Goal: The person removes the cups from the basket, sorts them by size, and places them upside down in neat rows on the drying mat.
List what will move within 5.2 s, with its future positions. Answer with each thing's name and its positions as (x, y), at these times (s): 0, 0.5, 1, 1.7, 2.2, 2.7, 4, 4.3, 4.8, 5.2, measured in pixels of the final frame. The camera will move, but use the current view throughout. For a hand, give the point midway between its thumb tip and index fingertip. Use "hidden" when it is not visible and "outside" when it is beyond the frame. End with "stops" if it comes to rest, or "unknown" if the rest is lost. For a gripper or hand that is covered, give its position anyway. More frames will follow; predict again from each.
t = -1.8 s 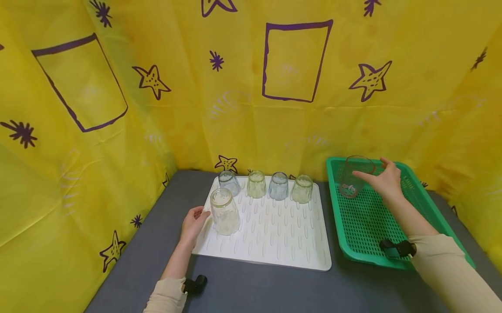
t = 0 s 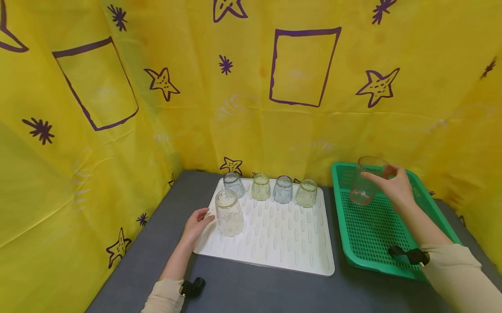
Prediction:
tall pink transparent glass: (367, 181) (366, 182) (351, 191) (309, 216) (296, 231) (293, 234) (297, 233) (297, 238) (294, 233) (293, 233)
left hand: (206, 215) (196, 209) (217, 202) (280, 219) (289, 226) (288, 230) (274, 223) (277, 232) (271, 229) (269, 228)
right hand: (376, 169) (378, 172) (365, 179) (316, 204) (296, 220) (293, 224) (302, 237) (301, 242) (307, 229) (307, 231)

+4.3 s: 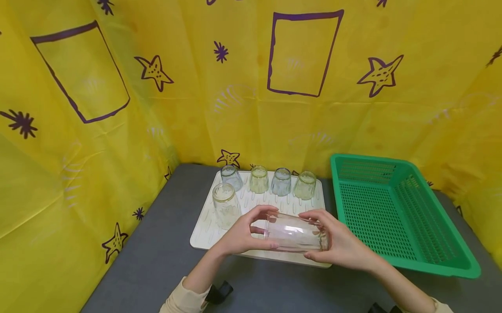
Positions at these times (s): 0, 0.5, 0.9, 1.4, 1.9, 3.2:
tall pink transparent glass: (296, 233) (293, 228) (292, 228) (290, 224) (285, 211) (268, 209)
left hand: (275, 227) (269, 224) (267, 223) (265, 223) (217, 204) (198, 211)
right hand: (300, 237) (306, 224) (306, 226) (304, 217) (293, 203) (263, 201)

